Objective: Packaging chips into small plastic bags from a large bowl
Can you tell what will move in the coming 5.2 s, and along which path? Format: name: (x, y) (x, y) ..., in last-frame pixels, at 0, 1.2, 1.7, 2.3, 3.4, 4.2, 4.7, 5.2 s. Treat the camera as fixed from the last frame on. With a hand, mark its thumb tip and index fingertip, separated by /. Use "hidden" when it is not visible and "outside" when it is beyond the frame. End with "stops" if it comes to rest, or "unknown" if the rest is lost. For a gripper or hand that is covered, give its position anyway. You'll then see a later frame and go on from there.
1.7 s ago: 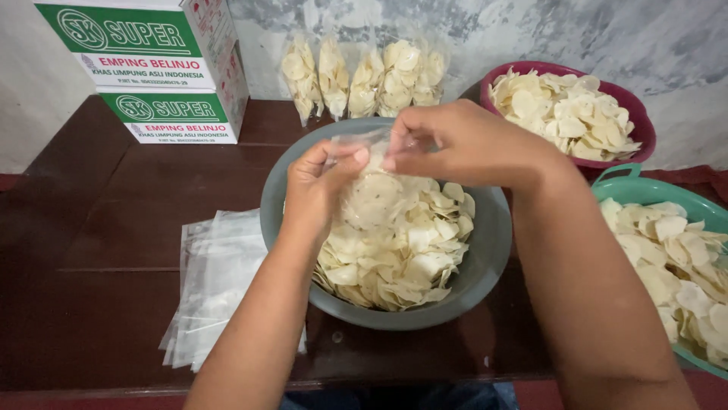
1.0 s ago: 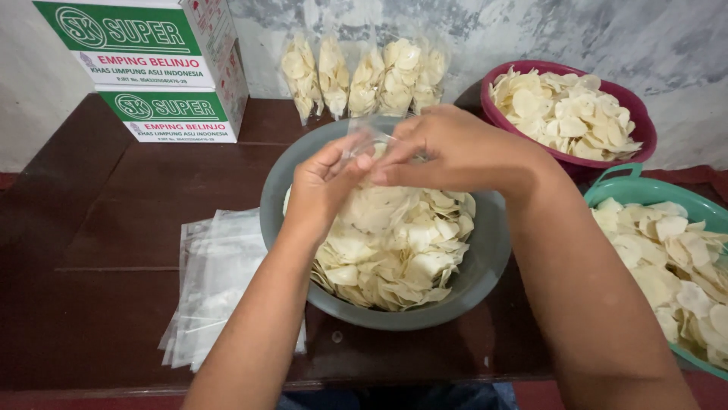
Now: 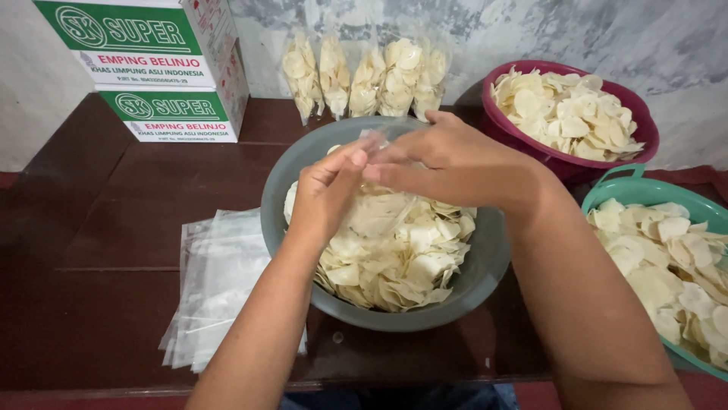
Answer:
left hand: (366, 154)/(377, 140) (356, 153)/(368, 139) (360, 155)/(375, 135) (356, 158)/(371, 138) (360, 162)/(373, 141) (367, 170)/(367, 142) (386, 178)/(377, 149) (377, 168)/(377, 154)
right hand: (382, 179)/(379, 179) (387, 186)/(420, 192) (388, 163)/(405, 193) (381, 170)/(382, 175) (379, 191)/(385, 188) (393, 177)/(385, 168) (383, 176)/(385, 182) (377, 185)/(383, 180)

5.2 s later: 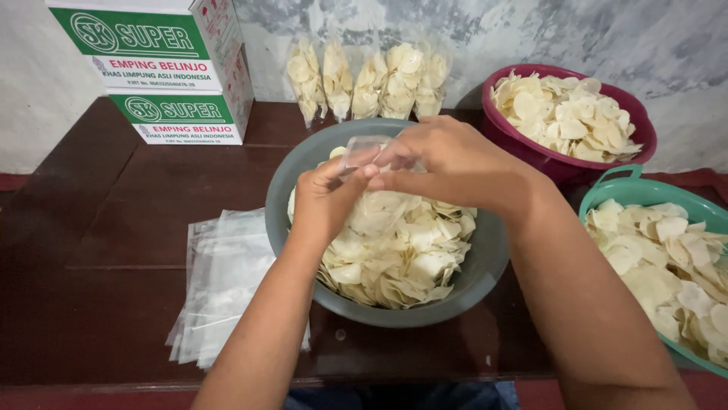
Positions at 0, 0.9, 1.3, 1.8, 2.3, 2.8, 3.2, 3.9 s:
clear plastic bag filled with chips: (374, 207) (372, 197) (375, 196) (375, 194) (397, 202) (391, 200) (386, 191) (398, 205)
left hand: (378, 166)/(378, 153) (353, 145)/(355, 146) (360, 146)/(362, 149) (345, 143)/(351, 147) (389, 171)/(381, 146) (374, 159)/(381, 165) (364, 158)/(368, 150) (385, 170)/(389, 165)
right hand: (378, 183)/(384, 178) (401, 162)/(414, 103) (397, 169)/(396, 135) (400, 149)/(394, 148) (418, 148)/(416, 153) (417, 156)/(410, 161) (425, 151)/(426, 149) (414, 166)/(410, 162)

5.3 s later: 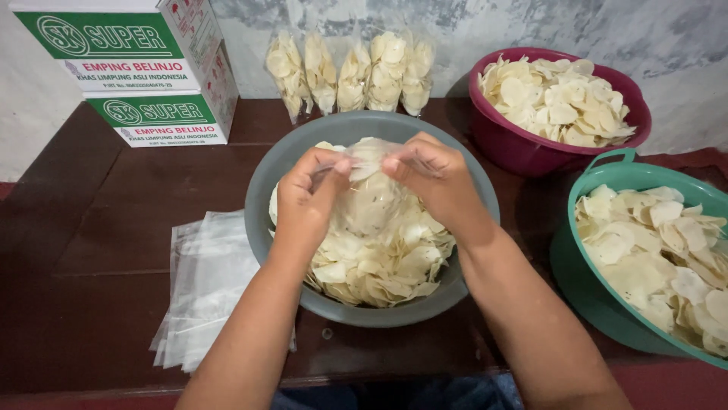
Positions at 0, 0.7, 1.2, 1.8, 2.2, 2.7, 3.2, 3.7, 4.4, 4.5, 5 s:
clear plastic bag filled with chips: (370, 202) (372, 207) (375, 204) (376, 203) (361, 194) (408, 158) (409, 147) (404, 130) (397, 66) (370, 62) (191, 3)
left hand: (349, 162)/(356, 164) (363, 177)/(360, 170) (362, 172)/(361, 163) (356, 164)/(362, 157) (313, 144)/(323, 136) (361, 174)/(358, 153) (334, 163)/(337, 172) (318, 160)/(328, 158) (358, 169)/(325, 104) (368, 164)/(331, 109) (270, 107)/(230, 83)
right hand: (381, 167)/(386, 169) (382, 170)/(382, 169) (381, 168)/(381, 164) (381, 156)/(383, 156) (385, 139)/(384, 124) (445, 117)/(428, 133) (451, 105)/(427, 116) (428, 122)/(420, 100) (379, 165)/(398, 153) (374, 169)/(386, 140) (283, 92)/(291, 55)

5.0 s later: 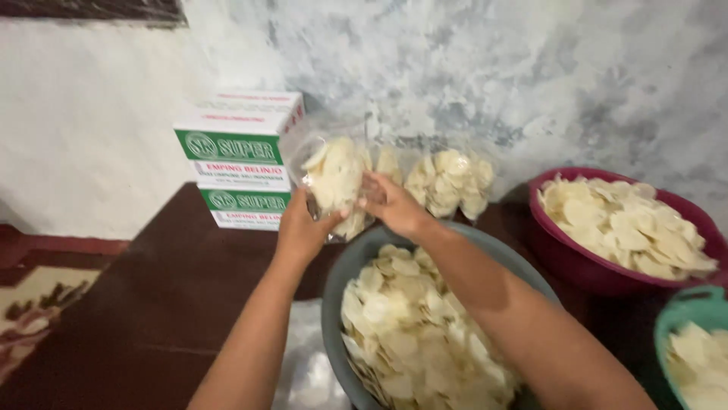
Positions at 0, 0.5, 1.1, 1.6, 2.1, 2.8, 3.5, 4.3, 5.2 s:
clear plastic bag filled with chips: (334, 177) (328, 216) (344, 205) (346, 202) (330, 185) stops
empty clear plastic bag: hidden hidden hidden hidden (340, 299) (331, 288) (392, 246) (438, 255) (410, 259)
left hand: (346, 215)/(317, 193) (342, 242)/(313, 229) (349, 231)/(329, 211) (364, 245)/(332, 220) (373, 249)/(383, 211) (347, 285)/(344, 285) (366, 233)/(365, 197) (395, 291)/(401, 273) (412, 294)/(387, 245)
right hand: (356, 201)/(364, 172) (355, 249)/(357, 233) (359, 264)/(359, 254) (371, 253)/(368, 242) (444, 271)/(436, 257) (440, 277)/(434, 268) (459, 234)/(453, 215) (518, 232)/(504, 225) (412, 305)/(419, 301)

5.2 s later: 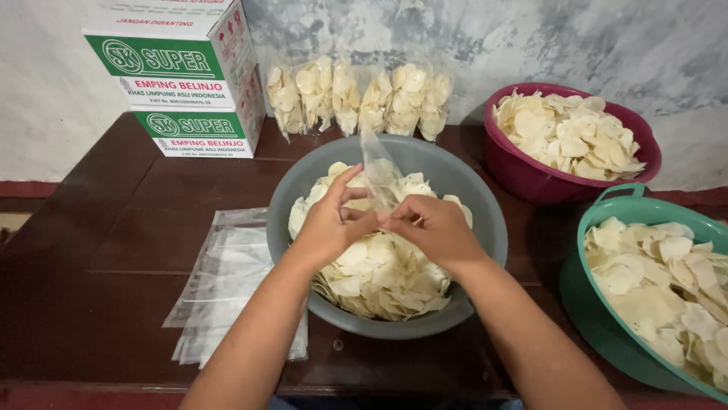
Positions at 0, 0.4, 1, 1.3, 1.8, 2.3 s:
left hand: (384, 216)/(358, 167) (371, 219)/(362, 163) (395, 233)/(399, 193) (391, 232)/(402, 192) (373, 194)/(372, 178) (412, 233)/(410, 226)
right hand: (385, 228)/(393, 224) (390, 219)/(401, 219) (424, 191)/(408, 187) (429, 191)/(419, 185) (414, 222)/(388, 210) (402, 226)/(387, 184)

